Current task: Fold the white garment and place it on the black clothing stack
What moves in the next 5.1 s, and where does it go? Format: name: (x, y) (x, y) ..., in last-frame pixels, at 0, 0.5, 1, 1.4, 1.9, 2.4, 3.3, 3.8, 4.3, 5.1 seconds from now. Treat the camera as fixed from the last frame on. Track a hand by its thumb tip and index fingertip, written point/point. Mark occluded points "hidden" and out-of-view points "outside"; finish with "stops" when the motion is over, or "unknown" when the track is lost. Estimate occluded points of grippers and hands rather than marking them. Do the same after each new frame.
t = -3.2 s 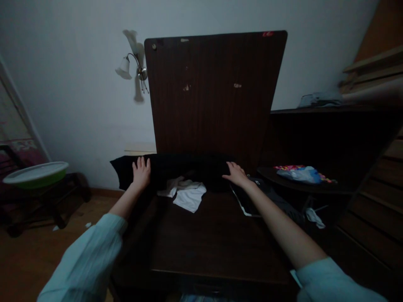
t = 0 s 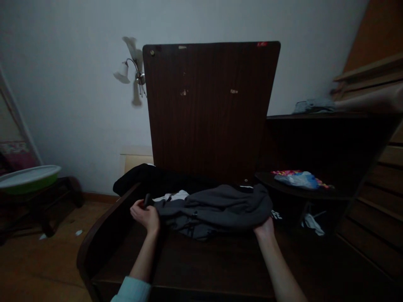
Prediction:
gray garment: (211, 210) (216, 216) (208, 218) (201, 226) (195, 229) (190, 235) (206, 243) (205, 249) (198, 283) (176, 187)
left hand: (147, 207)/(145, 201) (185, 218)/(182, 198) (150, 190)/(146, 187) (158, 208)/(161, 203) (164, 220)/(158, 232) (155, 229)/(157, 223) (144, 228)/(155, 210) (146, 253)/(155, 234) unknown

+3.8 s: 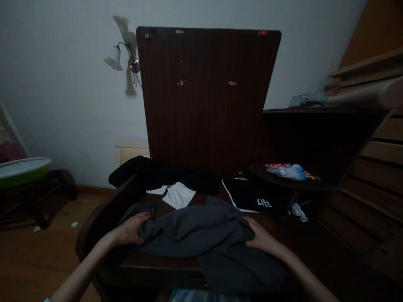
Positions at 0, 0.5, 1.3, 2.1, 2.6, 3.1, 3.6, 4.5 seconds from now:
gray garment: (200, 235) (194, 264) (173, 179) (167, 173) stops
black T-shirt with yellow and white print: (251, 195) (251, 195) (251, 195) (260, 196) (244, 198) (215, 202) (215, 193) (215, 209)
right hand: (245, 244)/(236, 221) (236, 279)/(222, 260) (233, 192)/(239, 184) (269, 203)/(270, 202) unknown

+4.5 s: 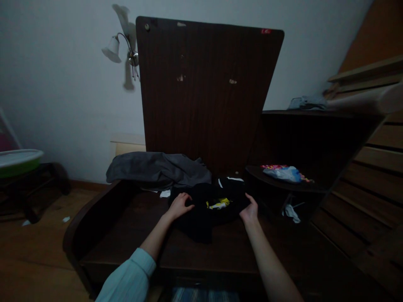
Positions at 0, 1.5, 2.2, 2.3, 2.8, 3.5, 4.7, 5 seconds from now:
black T-shirt with yellow and white print: (208, 208) (204, 203) (218, 216) (218, 214) (204, 198) (204, 204) (204, 187) (213, 200)
left hand: (193, 206)/(192, 202) (178, 186)/(178, 185) (200, 220)/(203, 203) (196, 214)/(198, 203) (166, 180)/(174, 183) (188, 195)/(187, 189) (163, 183)/(161, 186) (159, 160)/(152, 171)
right hand: (244, 194)/(243, 191) (225, 196)/(227, 192) (246, 191)/(237, 193) (248, 191)/(238, 192) (246, 190)/(242, 188) (215, 204)/(214, 204) (252, 158)/(249, 156) (251, 159)/(247, 160)

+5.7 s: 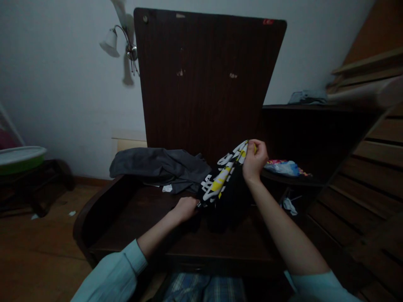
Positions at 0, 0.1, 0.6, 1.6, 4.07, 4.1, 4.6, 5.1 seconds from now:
black T-shirt with yellow and white print: (224, 185) (228, 182) (209, 182) (199, 206) (171, 161) stops
black garment with pale gray patches: (235, 177) (235, 177) (235, 177) (235, 177) (249, 188) (249, 188) (206, 209) (207, 208)
left hand: (198, 209)/(197, 206) (189, 197)/(190, 195) (156, 174)/(156, 175) (161, 210)/(163, 198) (182, 192)/(185, 188) (183, 191)/(185, 188) (192, 200)/(191, 198) (193, 207)/(195, 200)
right hand: (254, 142)/(250, 143) (263, 142)/(259, 144) (257, 153)/(254, 154) (228, 226)/(224, 203) unknown

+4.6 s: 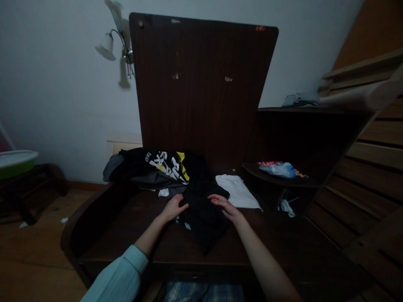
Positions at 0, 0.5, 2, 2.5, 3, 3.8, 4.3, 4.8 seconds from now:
black garment with pale gray patches: (203, 214) (203, 213) (212, 207) (212, 207) (204, 205) (203, 205) (201, 206) (200, 204)
left hand: (189, 205)/(188, 203) (190, 213)/(192, 205) (183, 197)/(181, 190) (183, 205)/(185, 201) (153, 191)/(156, 189) (180, 206)/(180, 199) (174, 204)/(179, 203) (171, 202)/(175, 199)
right hand: (212, 202)/(208, 199) (202, 214)/(202, 209) (251, 192)/(244, 188) unknown

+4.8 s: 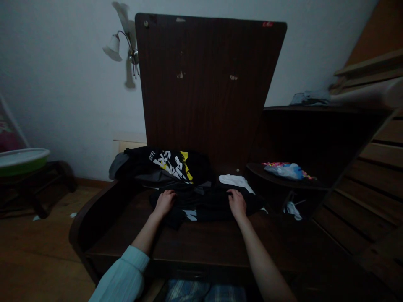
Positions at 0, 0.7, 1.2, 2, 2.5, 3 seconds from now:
black garment with pale gray patches: (203, 203) (202, 205) (202, 213) (189, 204) (191, 215) (197, 252)
left hand: (174, 200)/(178, 197) (164, 185)/(166, 183) (185, 202)/(183, 185) (160, 192)/(157, 184) (184, 215)/(182, 196) (166, 281)/(188, 265)
right hand: (230, 195)/(226, 193) (235, 192)/(233, 195) (220, 194)/(220, 190) (209, 205)/(211, 189) (207, 213)/(201, 204) (206, 229)/(198, 222)

